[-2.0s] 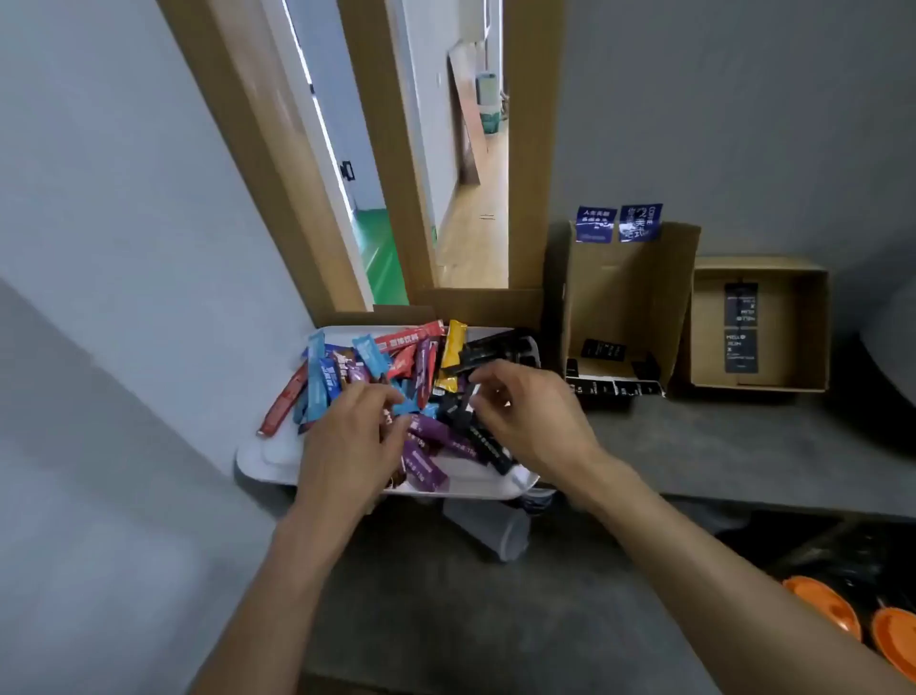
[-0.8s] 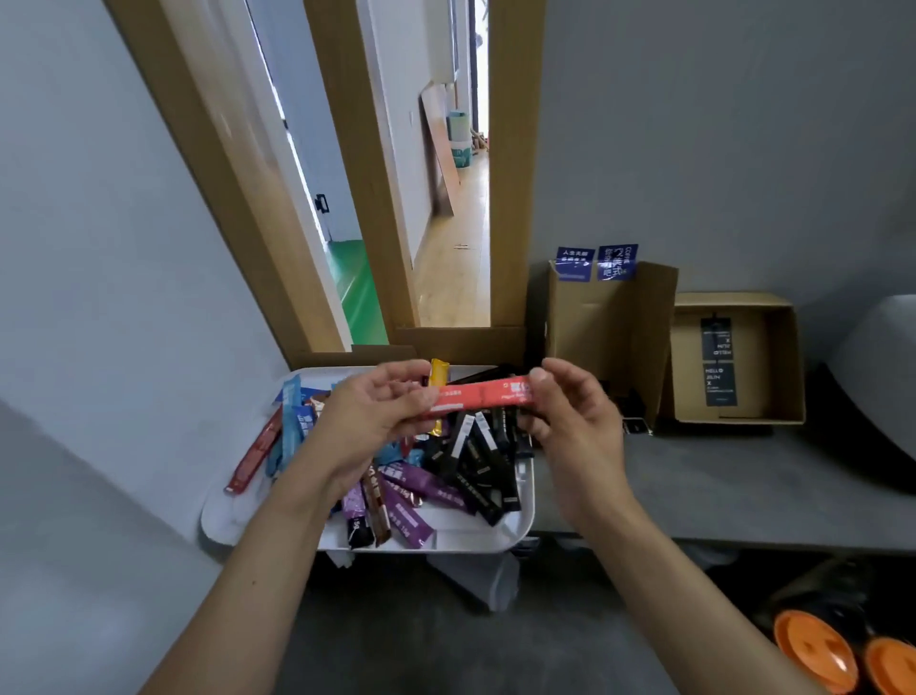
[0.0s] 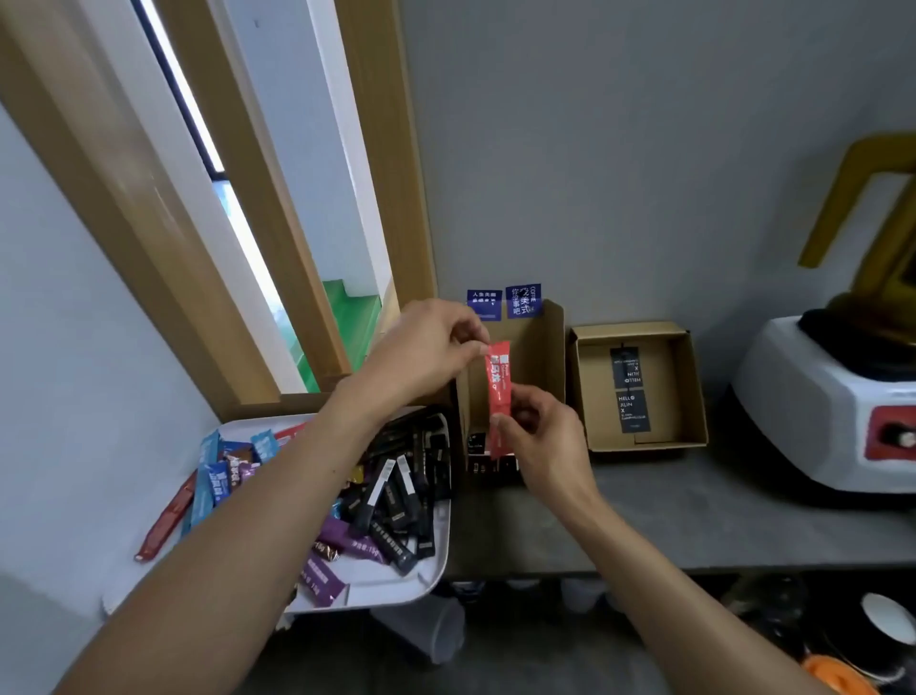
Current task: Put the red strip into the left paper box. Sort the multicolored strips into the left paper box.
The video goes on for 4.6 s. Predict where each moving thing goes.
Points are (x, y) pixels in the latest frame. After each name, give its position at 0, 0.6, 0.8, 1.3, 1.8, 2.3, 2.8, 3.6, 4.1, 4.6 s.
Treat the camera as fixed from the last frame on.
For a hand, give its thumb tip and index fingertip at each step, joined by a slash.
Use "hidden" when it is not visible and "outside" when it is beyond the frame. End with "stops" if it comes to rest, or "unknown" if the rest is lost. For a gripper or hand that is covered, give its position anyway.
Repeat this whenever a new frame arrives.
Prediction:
red strip packet: (498, 397) (481, 382) (479, 377) (526, 389) stops
red strip packet: hidden hidden hidden hidden hidden (227, 472) (221, 440) (492, 375) (580, 339) (556, 338)
brown strip packet: (272, 540) (272, 540) (272, 540) (272, 540) (272, 543) (301, 486) (312, 443) (515, 450) (564, 428) (531, 414)
purple strip packet: (250, 533) (250, 533) (250, 533) (250, 533) (250, 533) (226, 514) (197, 490) (440, 396) (505, 376) (500, 382)
brown strip packet: hidden hidden hidden hidden hidden hidden (173, 432) (422, 392) (477, 390) (469, 397)
dark red strip packet: hidden hidden hidden hidden hidden hidden (214, 404) (473, 338) (481, 317) (490, 324)
dark blue strip packet: (211, 502) (211, 502) (211, 502) (211, 502) (218, 527) (224, 550) (152, 481) (415, 388) (486, 395) (475, 382)
light blue strip packet: (206, 473) (206, 473) (206, 473) (206, 463) (207, 453) (202, 442) (158, 390) (434, 303) (463, 291) (486, 290)
left hand: (488, 346)/(488, 343) (434, 371)/(427, 370) (422, 390)/(415, 389) (284, 417)/(270, 410) (262, 467)/(197, 464) (235, 465)/(205, 456) (203, 420)/(170, 403) (463, 360)/(445, 309) (509, 332)/(481, 321) (513, 342)/(494, 316)
right hand: (494, 418)/(499, 390) (478, 405)/(477, 389) (481, 398)/(479, 379) (392, 410)/(395, 393) (261, 542)/(298, 505) (278, 474)/(311, 459) (300, 420)/(303, 433) (483, 411)/(493, 392) (556, 390)/(547, 383) (535, 389)/(523, 391)

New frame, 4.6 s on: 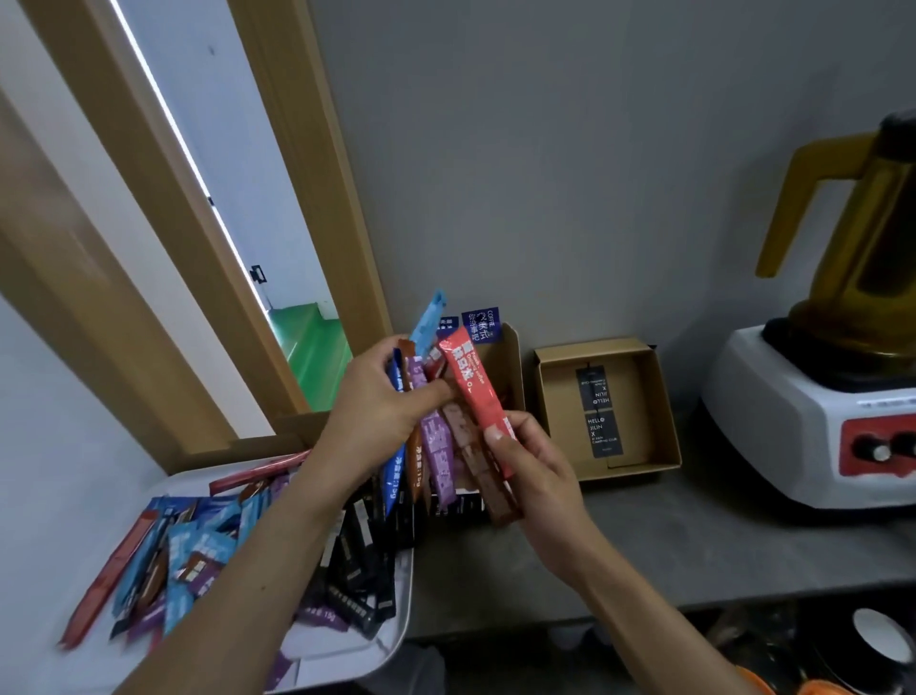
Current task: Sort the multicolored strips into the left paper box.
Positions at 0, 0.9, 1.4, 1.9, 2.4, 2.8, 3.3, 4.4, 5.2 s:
red strip packet: (496, 415) (496, 415) (497, 402) (457, 394) (463, 395) (461, 400) (446, 416) stops
red strip packet: (477, 394) (426, 401) (417, 412) stops
brown strip packet: (479, 461) (409, 443) (410, 442) (416, 446) (411, 438) (420, 436) (421, 455) (447, 471) (468, 412)
purple strip packet: (435, 434) (370, 435) (373, 434) (378, 437) (375, 432) (385, 430) (389, 433) (417, 454) (385, 464)
brown strip packet: (415, 444) (352, 443) (356, 446) (360, 445) (357, 442) (369, 447) (374, 442) (401, 459) (367, 460)
dark red strip packet: (434, 361) (368, 358) (371, 357) (377, 358) (372, 355) (383, 355) (405, 358) (439, 375) (408, 384)
dark blue strip packet: (394, 447) (311, 430) (315, 437) (334, 444) (328, 436) (334, 442) (312, 469) (337, 483) (298, 479)
light blue strip packet: (426, 325) (349, 325) (354, 324) (363, 327) (357, 323) (367, 326) (387, 334) (422, 349) (392, 356)
left hand: (461, 379)/(437, 353) (389, 373)/(360, 343) (393, 370)/(362, 338) (398, 373)/(366, 342) (394, 368)/(363, 339) (408, 370)/(384, 350) (426, 376)/(406, 352) (458, 397)/(435, 370) (425, 405)/(403, 373)
right hand: (487, 430)/(478, 429) (446, 433)/(443, 442) (472, 431)/(473, 420) (455, 431)/(461, 407) (458, 426)/(456, 422) (449, 439)/(460, 393) (457, 439)/(447, 429) (451, 475)/(470, 451) (515, 413)/(524, 394)

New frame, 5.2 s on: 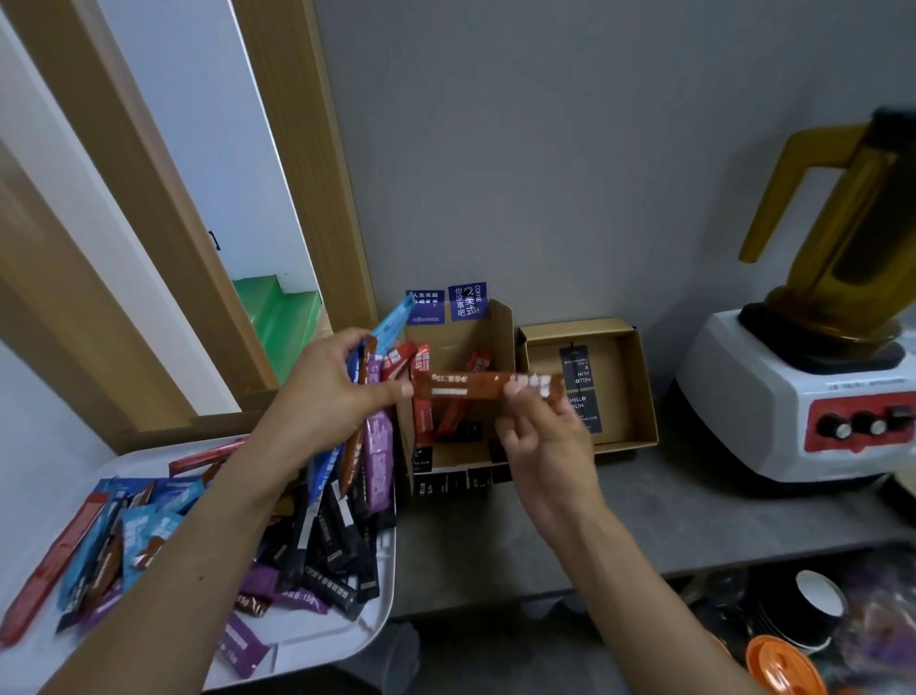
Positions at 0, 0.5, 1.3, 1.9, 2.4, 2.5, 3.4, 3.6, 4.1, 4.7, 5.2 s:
red strip packet: (461, 397) (461, 397) (461, 397) (473, 360) (465, 359) (463, 358) (478, 378) stops
brown strip packet: (484, 385) (457, 428) (442, 370) stops
purple strip packet: (378, 441) (419, 427) (390, 402) (399, 408) (405, 410) (406, 410) (441, 418) (437, 422) (451, 390) (460, 424) (471, 376)
brown strip packet: (353, 437) (392, 427) (368, 424) (378, 427) (381, 423) (384, 423) (378, 413) (384, 414) (379, 403) (401, 429) (444, 384)
dark red strip packet: (398, 358) (439, 343) (382, 326) (388, 329) (392, 327) (392, 326) (397, 322) (404, 320) (386, 307) (443, 333) (482, 309)
dark blue strip packet: (326, 456) (366, 443) (346, 437) (357, 445) (361, 445) (362, 445) (353, 430) (357, 431) (353, 427) (367, 443) (420, 377)
light blue strip packet: (391, 325) (434, 307) (365, 293) (372, 298) (374, 297) (374, 297) (382, 285) (389, 282) (369, 270) (440, 297) (477, 283)
left hand: (417, 380)/(393, 346) (457, 366)/(433, 324) (406, 341)/(375, 314) (415, 342)/(391, 326) (418, 335)/(395, 326) (417, 331)/(393, 326) (419, 341)/(395, 321) (428, 336)/(399, 303) (411, 320)/(378, 286) (467, 356)/(443, 319) (467, 347)/(461, 322)
right hand: (511, 389)/(517, 370) (448, 405)/(460, 372) (452, 392)/(459, 379) (434, 397)/(446, 390) (446, 416)/(450, 387) (441, 416)/(449, 383) (456, 430)/(434, 419) (440, 442)/(426, 432) (459, 436)/(460, 418) (446, 391)/(467, 365) (448, 441)/(457, 398)

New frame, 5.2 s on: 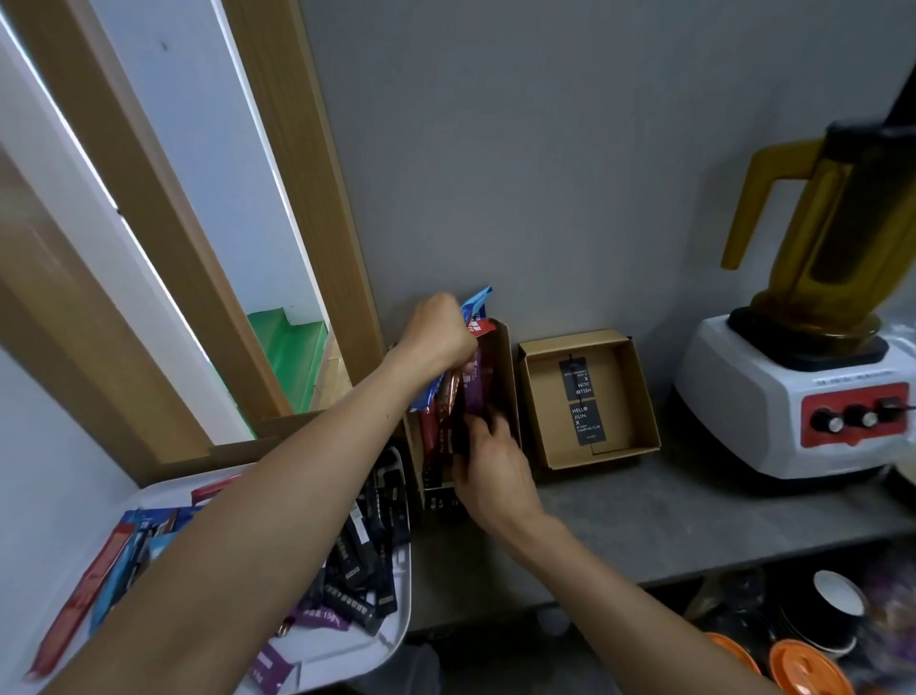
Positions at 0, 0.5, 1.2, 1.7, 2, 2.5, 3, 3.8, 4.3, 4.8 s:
red strip packet: (480, 392) (480, 392) (480, 392) (500, 398) (488, 375) stops
brown strip packet: (449, 401) (453, 406) (448, 374) (404, 406) (407, 411) (406, 412) (414, 411) (441, 421) (439, 401) (425, 407)
dark red strip packet: (481, 328) (475, 334) (465, 296) (385, 317) (382, 318) (382, 321) (400, 329) (402, 336) (371, 333) (385, 393)
dark blue strip packet: (426, 396) (434, 405) (426, 381) (386, 427) (387, 430) (386, 430) (394, 434) (370, 422) (365, 431) (373, 453)
light blue strip packet: (475, 304) (471, 315) (457, 270) (366, 294) (365, 296) (363, 297) (386, 303) (388, 304) (343, 310) (349, 346)
left hand: (469, 364)/(462, 342) (466, 359)/(451, 337) (469, 320)/(453, 306) (408, 323)/(397, 341) (410, 324)/(395, 338) (406, 325)/(389, 340) (438, 337)/(402, 342) (441, 363)/(410, 340) (378, 322)/(374, 327) (376, 366)/(370, 352)
right hand: (456, 456)/(462, 414) (449, 457)/(467, 422) (448, 459)/(443, 438) (455, 442)/(453, 414) (442, 403)/(447, 390) (462, 424)/(449, 417) (421, 449)/(435, 425) (453, 448)/(467, 427) (442, 421)/(447, 408) (435, 419)/(440, 413)

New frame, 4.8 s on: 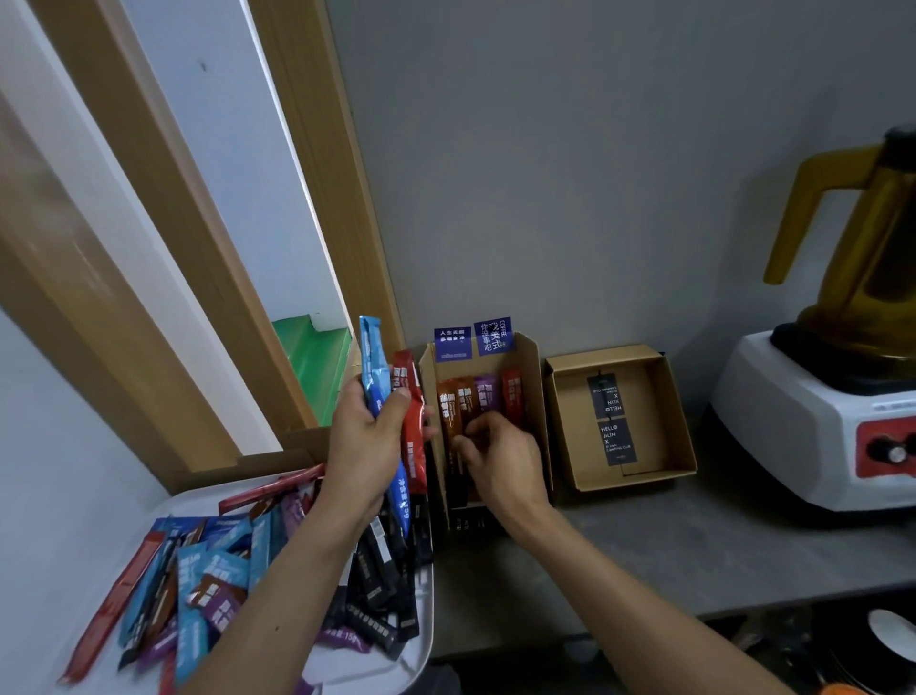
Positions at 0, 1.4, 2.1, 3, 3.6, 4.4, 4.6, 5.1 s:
dark red strip packet: (411, 418) (471, 419) (468, 426) stops
dark blue strip packet: (396, 473) (426, 433) (462, 420) (479, 422) (486, 407) stops
light blue strip packet: (374, 363) (393, 307) (406, 324) (418, 318) (511, 316) (471, 331) (469, 358) (472, 378)
left hand: (401, 383)/(394, 368) (418, 309)/(422, 332) (443, 352)/(437, 338) (465, 361)/(448, 352) (479, 368)/(484, 341) (469, 321)/(497, 326) (461, 351)/(492, 347) (469, 362)/(507, 363)
right hand: (459, 437)/(465, 430) (490, 447)/(486, 438) (454, 455)/(462, 438) (493, 462)/(495, 442) (479, 466)/(493, 424) (490, 411)/(485, 413) (501, 401)/(480, 416) (491, 424)/(454, 434)

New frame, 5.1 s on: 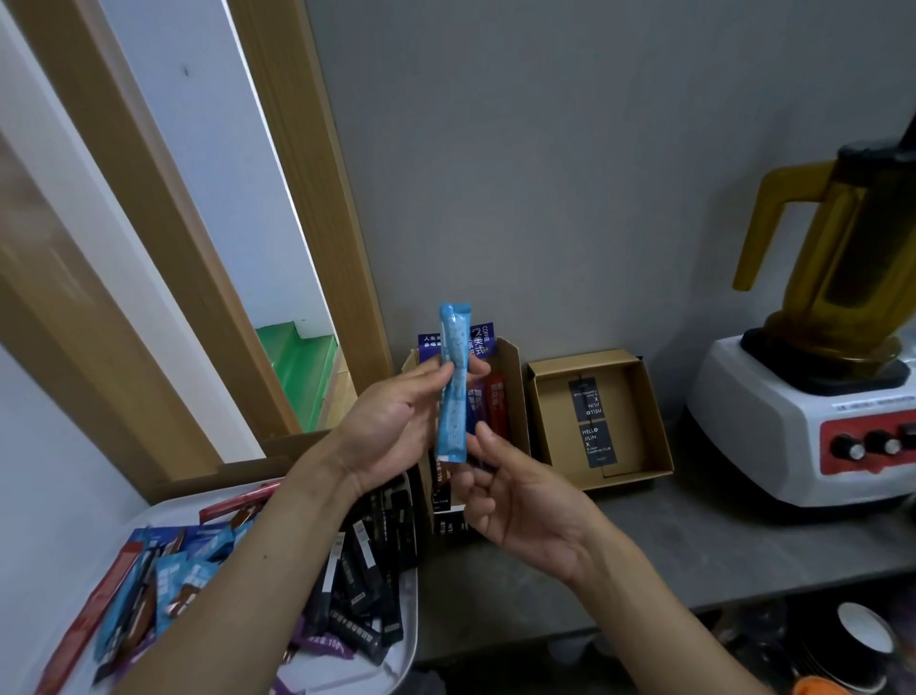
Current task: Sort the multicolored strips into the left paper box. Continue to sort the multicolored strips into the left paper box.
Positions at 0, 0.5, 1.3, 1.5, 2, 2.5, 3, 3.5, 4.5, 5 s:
light blue strip packet: (454, 383) (467, 407) (489, 411) (497, 414) stops
bunch of blue strip packets: hidden hidden hidden hidden hidden hidden hidden (157, 562) (121, 548) (87, 514)
red and purple strip packets: hidden hidden hidden hidden hidden hidden (277, 540) (277, 540) (266, 537) (258, 526)
left hand: (451, 367)/(488, 368) (440, 341)/(458, 356) (486, 370)/(485, 367) (491, 380)/(489, 377) (471, 384)/(472, 373) (482, 362)/(481, 352) (234, 485)/(209, 501) (214, 569)/(112, 562) (138, 543)/(131, 552) (94, 496)/(71, 499)
right hand: (473, 428)/(437, 438) (477, 460)/(492, 448) (460, 502)/(453, 473) (473, 489)/(470, 457) (466, 479)/(471, 446) (457, 476)/(461, 449) (354, 511)/(353, 493) (268, 511)/(244, 482) (237, 524)/(266, 509) (238, 523)/(240, 526)

